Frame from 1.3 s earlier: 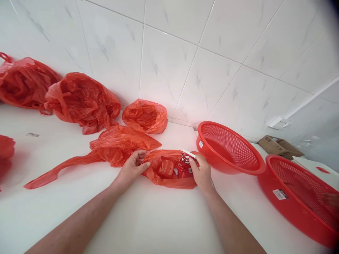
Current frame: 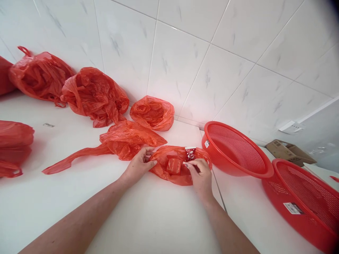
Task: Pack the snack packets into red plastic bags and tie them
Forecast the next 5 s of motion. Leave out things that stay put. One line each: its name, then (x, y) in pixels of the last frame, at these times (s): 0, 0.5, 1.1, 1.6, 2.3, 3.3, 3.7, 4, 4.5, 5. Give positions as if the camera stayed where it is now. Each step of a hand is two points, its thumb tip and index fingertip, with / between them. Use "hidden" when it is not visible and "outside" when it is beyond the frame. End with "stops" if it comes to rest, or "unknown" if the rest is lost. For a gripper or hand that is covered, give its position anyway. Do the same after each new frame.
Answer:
red plastic bag of snack packets: (173, 167) (172, 167) (179, 159) (179, 159) (179, 159) (179, 168) (180, 167) (179, 167) (190, 161) (200, 172)
white and red snack packet: (186, 165) (191, 167) (182, 167) (180, 170) (183, 172) (188, 168) (188, 168) (188, 168) hidden hidden
left hand: (158, 160)/(156, 150) (159, 161)/(157, 150) (182, 170)/(179, 175) (180, 172)/(174, 179) (179, 174)/(179, 178) (168, 160)/(170, 157) (165, 157)/(165, 149) (161, 158)/(157, 149) (162, 130)/(155, 120) (169, 109)/(185, 86)
right hand: (191, 164)/(189, 165) (197, 161)/(196, 163) (189, 168)/(186, 167) (185, 172)/(184, 178) (183, 174)/(188, 180) (206, 162)/(204, 159) (207, 160)/(210, 156) (208, 162)/(208, 164) (253, 150)/(250, 152) (289, 129)/(285, 140)

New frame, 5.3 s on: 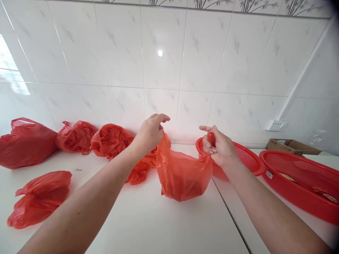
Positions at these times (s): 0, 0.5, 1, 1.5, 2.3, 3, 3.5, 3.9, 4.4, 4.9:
red plastic bag of snack packets: (183, 176) (173, 183) (173, 181) (174, 183) (178, 189) (174, 188) (173, 189) (175, 194) (133, 201) hidden
left hand: (160, 132)/(170, 122) (178, 141)/(183, 136) (171, 147)/(171, 150) (173, 154)/(171, 156) (162, 193)/(161, 197) unknown
right hand: (212, 125)/(201, 129) (171, 143)/(173, 151) (185, 138)/(173, 143) (179, 156)/(181, 155) (194, 165)/(190, 168) (179, 206)/(173, 180) (176, 189)/(175, 183) (176, 191)/(174, 185) (174, 197)/(172, 180) (174, 193)/(172, 192)

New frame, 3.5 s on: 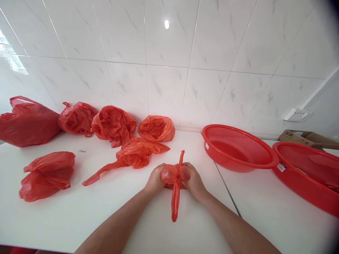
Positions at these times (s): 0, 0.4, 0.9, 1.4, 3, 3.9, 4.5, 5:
red plastic bag of snack packets: (175, 176) (178, 181) (134, 186) hidden hidden hidden hidden hidden
knotted red plastic bag: (49, 175) (49, 175) (49, 175) hidden outside hidden hidden hidden
empty red plastic bag: (142, 147) (142, 147) (142, 147) (142, 147) (142, 147) (150, 153) (177, 163) (186, 161)
crumpled red bag with long handle: (123, 162) (123, 162) (123, 162) (123, 162) (123, 162) (135, 165) (137, 162) (127, 142)
right hand: (179, 176)/(178, 171) (179, 178)/(177, 172) (176, 183)/(176, 168) (177, 179)/(174, 178) (177, 180)/(175, 182) (180, 176)/(179, 162) (196, 165)/(193, 162) (200, 160)/(202, 163)

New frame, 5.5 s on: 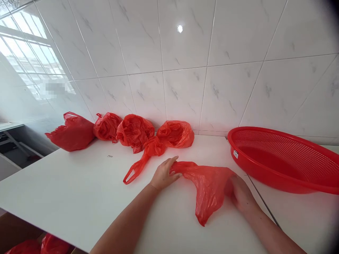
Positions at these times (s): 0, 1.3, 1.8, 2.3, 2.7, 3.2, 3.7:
empty red plastic bag: (210, 186) (215, 170) (216, 174) (215, 175) (207, 167) (201, 174) (204, 175)
left hand: (179, 174)/(178, 158) (196, 183)/(188, 186) (199, 190)/(197, 199) (200, 193)/(198, 198) (191, 181)/(191, 180) (177, 167)/(172, 170) (186, 179)/(197, 172)
right hand: (223, 175)/(221, 173) (213, 180)/(214, 176) (200, 190)/(200, 183) (199, 190)/(203, 195) (206, 181)/(204, 175) (219, 176)/(221, 178) (222, 173)/(220, 177)

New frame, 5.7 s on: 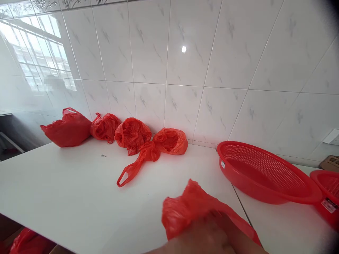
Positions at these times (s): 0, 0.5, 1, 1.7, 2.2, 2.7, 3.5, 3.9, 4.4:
empty red plastic bag: hidden (197, 221) (202, 220) (199, 210) (191, 190) (183, 179) (186, 183) stops

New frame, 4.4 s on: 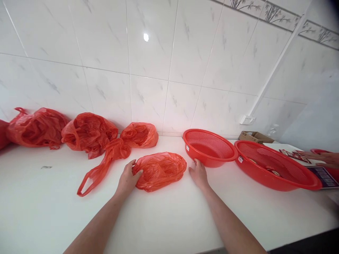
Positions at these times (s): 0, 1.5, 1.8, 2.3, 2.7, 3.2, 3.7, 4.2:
empty red plastic bag: (159, 171) (161, 171) (161, 171) (161, 171) (161, 171) (154, 178) (161, 172) (161, 172)
red colander with snacks: (275, 167) (275, 167) (275, 166) (255, 152) (234, 139) (178, 149) (213, 151) (240, 180)
empty red colander: (210, 147) (210, 147) (210, 147) (210, 147) (210, 147) (210, 147) (242, 143) (246, 145)
right hand: (191, 168)/(194, 159) (245, 169)/(242, 171) (280, 175)/(271, 176) unknown

